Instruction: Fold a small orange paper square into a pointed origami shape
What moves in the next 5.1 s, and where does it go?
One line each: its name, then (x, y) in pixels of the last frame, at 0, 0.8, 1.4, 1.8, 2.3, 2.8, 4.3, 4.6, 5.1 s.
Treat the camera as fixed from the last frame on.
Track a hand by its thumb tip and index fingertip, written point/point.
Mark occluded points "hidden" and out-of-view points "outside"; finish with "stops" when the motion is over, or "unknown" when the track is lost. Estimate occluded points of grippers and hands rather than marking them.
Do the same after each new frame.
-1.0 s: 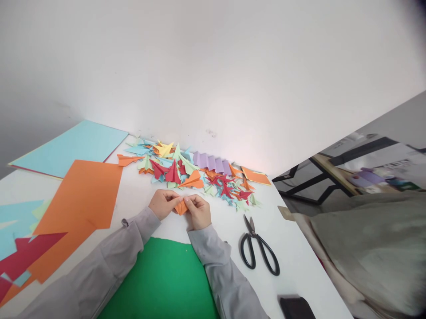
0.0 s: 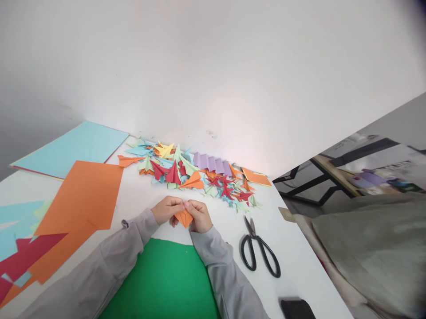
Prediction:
small folded orange paper: (184, 217) (184, 218) (177, 216) (173, 220) (173, 223) (179, 217) (182, 207) (181, 209) (182, 204)
right hand: (185, 202)/(184, 214) (187, 201)/(190, 218) (177, 209)/(177, 214) (171, 212)/(171, 216) (169, 218)/(172, 218) (179, 205)/(181, 217) (181, 200)/(179, 207) (179, 203)/(175, 209) (186, 196)/(182, 205)

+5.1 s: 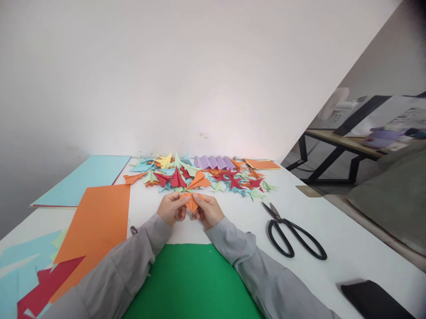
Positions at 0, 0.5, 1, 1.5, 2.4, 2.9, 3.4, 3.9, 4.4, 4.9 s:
small folded orange paper: (191, 203) (187, 194) (189, 199) (185, 198) (183, 193) (185, 200) (190, 202) stops
left hand: (191, 196)/(187, 202) (189, 195)/(184, 200) (189, 195)/(187, 190) (181, 187)/(183, 192) (192, 198)/(186, 189) (187, 192)/(188, 191) (190, 196)/(190, 192) (192, 200)/(192, 193) (188, 198)/(189, 194) (186, 197)/(189, 193)
right hand: (192, 194)/(192, 205) (188, 201)/(191, 208) (186, 204)/(189, 210) (188, 205)/(193, 207) (189, 205)/(187, 208) (192, 196)/(192, 197) stops

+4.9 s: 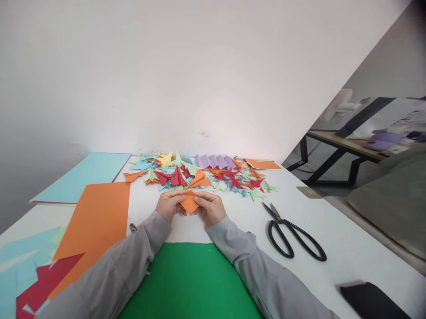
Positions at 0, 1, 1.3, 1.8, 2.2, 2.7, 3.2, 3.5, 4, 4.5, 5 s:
left hand: (186, 196)/(190, 192) (189, 193)/(190, 193) (193, 198)/(190, 193) (193, 198)/(189, 195) (191, 197)/(190, 195) (191, 198)/(191, 196) (189, 194)/(188, 198) (189, 194)/(189, 197) (196, 202)/(191, 200) (188, 193)/(188, 192) (187, 193)/(187, 193)

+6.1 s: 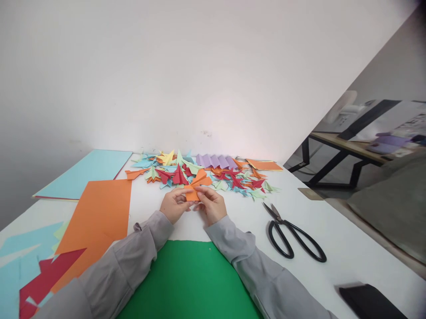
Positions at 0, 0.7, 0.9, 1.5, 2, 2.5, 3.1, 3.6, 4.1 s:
left hand: (195, 203)/(194, 192) (186, 194)/(187, 190) (188, 196)/(188, 192) stops
right hand: (197, 192)/(196, 188) (188, 199)/(191, 190) (187, 203)/(190, 188) (189, 202)/(192, 191) (188, 202)/(191, 192) (192, 201)/(190, 193) (188, 200)/(191, 197) (193, 195)/(193, 198) (192, 195)/(196, 196)

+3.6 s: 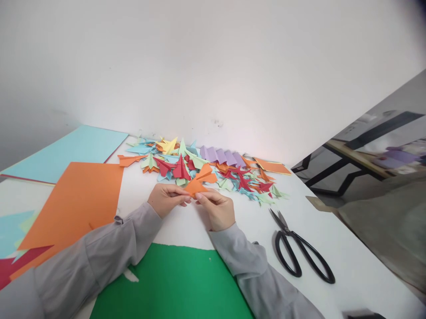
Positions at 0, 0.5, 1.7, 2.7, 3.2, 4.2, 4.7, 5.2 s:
left hand: (193, 198)/(191, 195) (193, 196)/(189, 196) (195, 196)/(184, 194) (192, 192)/(179, 191) (192, 192)/(185, 182) (192, 189)/(187, 185) (195, 198)/(187, 188) (197, 200)/(189, 189)
right hand: (196, 194)/(196, 198) (195, 194)/(199, 195) (196, 193)/(201, 195) (195, 193)/(201, 195) (196, 193)/(201, 196) (197, 193)/(202, 195) (197, 193)/(205, 195) (195, 195)/(209, 190)

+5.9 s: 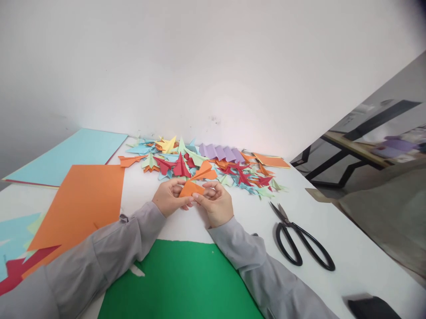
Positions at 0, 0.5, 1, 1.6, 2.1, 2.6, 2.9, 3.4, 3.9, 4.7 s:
right hand: (193, 193)/(205, 187) (198, 186)/(199, 197) (197, 187)/(195, 200) (196, 190)/(196, 198) (196, 190)/(195, 199) (193, 191)/(193, 201) (195, 190)/(193, 202) (193, 192)/(197, 203) (192, 191)/(195, 208) (196, 187)/(197, 205)

